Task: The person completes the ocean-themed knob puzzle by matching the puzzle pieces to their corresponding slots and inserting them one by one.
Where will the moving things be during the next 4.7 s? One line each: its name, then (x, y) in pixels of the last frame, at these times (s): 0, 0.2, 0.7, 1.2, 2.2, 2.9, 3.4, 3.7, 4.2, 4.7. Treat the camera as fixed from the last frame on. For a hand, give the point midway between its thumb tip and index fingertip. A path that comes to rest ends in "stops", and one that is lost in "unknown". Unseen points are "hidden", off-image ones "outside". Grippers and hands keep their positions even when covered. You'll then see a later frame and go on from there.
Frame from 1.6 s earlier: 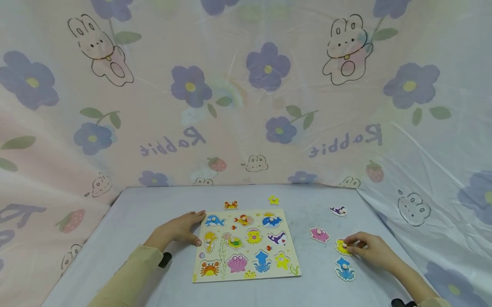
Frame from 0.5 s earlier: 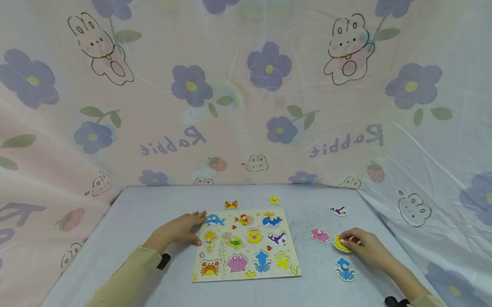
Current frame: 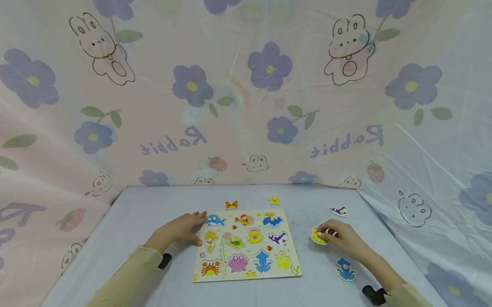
yellow jellyfish puzzle piece: (319, 236) (309, 233) (286, 230) (268, 234) (254, 237) stops
right hand: (321, 235) (311, 232) (287, 231) (268, 233) (254, 237) (254, 236) (270, 222) (285, 214) (319, 202) (344, 203)

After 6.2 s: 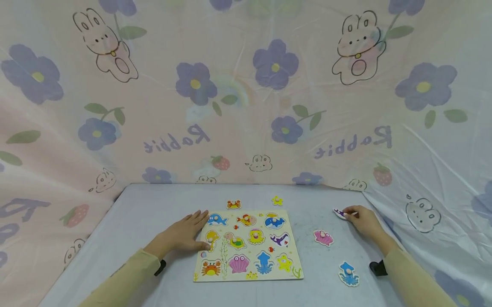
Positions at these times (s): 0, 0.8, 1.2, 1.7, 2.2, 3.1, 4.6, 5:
purple dolphin puzzle piece: (341, 213) (322, 218) (304, 226) (287, 235) (278, 240) stops
right hand: (349, 215) (329, 220) (311, 229) (294, 239) (286, 243) (283, 245) (292, 247) (292, 248)

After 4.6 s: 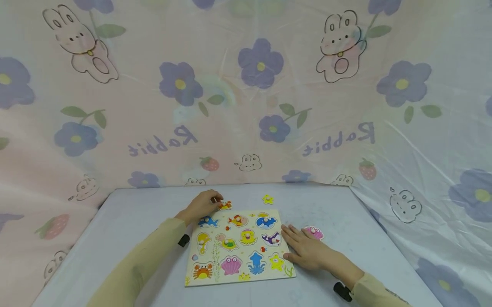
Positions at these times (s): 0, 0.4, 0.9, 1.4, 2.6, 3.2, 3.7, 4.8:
orange crab puzzle piece: (225, 205) (225, 205) (225, 205) (225, 204) (208, 244) (202, 268) stops
left hand: (223, 203) (226, 206) (227, 205) (226, 205) (208, 249) (201, 270) (203, 274) (205, 275)

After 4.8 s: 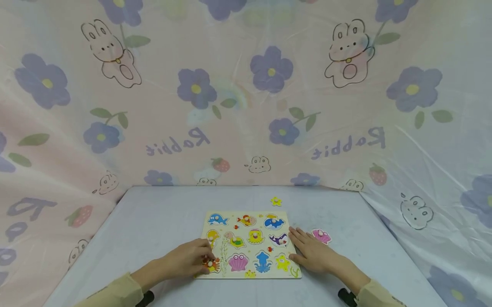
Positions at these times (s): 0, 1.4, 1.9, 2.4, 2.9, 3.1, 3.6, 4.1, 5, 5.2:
pink shell puzzle piece: (321, 236) (321, 236) (320, 236) (320, 235) (312, 234) (302, 236) (271, 251) (245, 260) (237, 261) (237, 262)
right hand: (291, 247) (323, 234) (323, 236) (323, 236) (315, 234) (304, 235) (271, 250) (247, 259) (236, 262) (236, 263)

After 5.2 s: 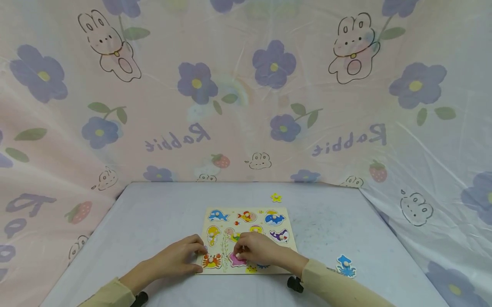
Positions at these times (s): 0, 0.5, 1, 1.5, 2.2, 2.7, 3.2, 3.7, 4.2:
blue squid puzzle piece: (346, 266) (346, 266) (346, 266) (346, 266) (346, 266) (345, 268) (346, 267) (337, 263) (314, 254)
right hand: (237, 259) (237, 259) (241, 254) (269, 236) (339, 250) (344, 267) (346, 267) (339, 261) (315, 254)

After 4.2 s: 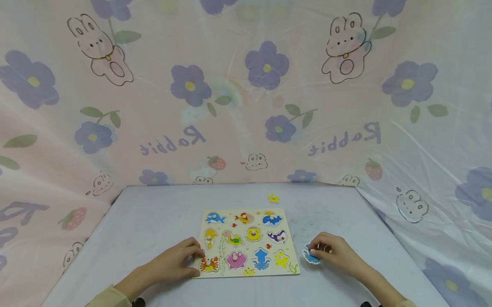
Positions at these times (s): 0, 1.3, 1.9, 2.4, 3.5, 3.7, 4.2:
blue squid puzzle piece: (311, 254) (262, 260) stops
right hand: (313, 254) (262, 260) (260, 261) (260, 261) (272, 211) (276, 203) (278, 195)

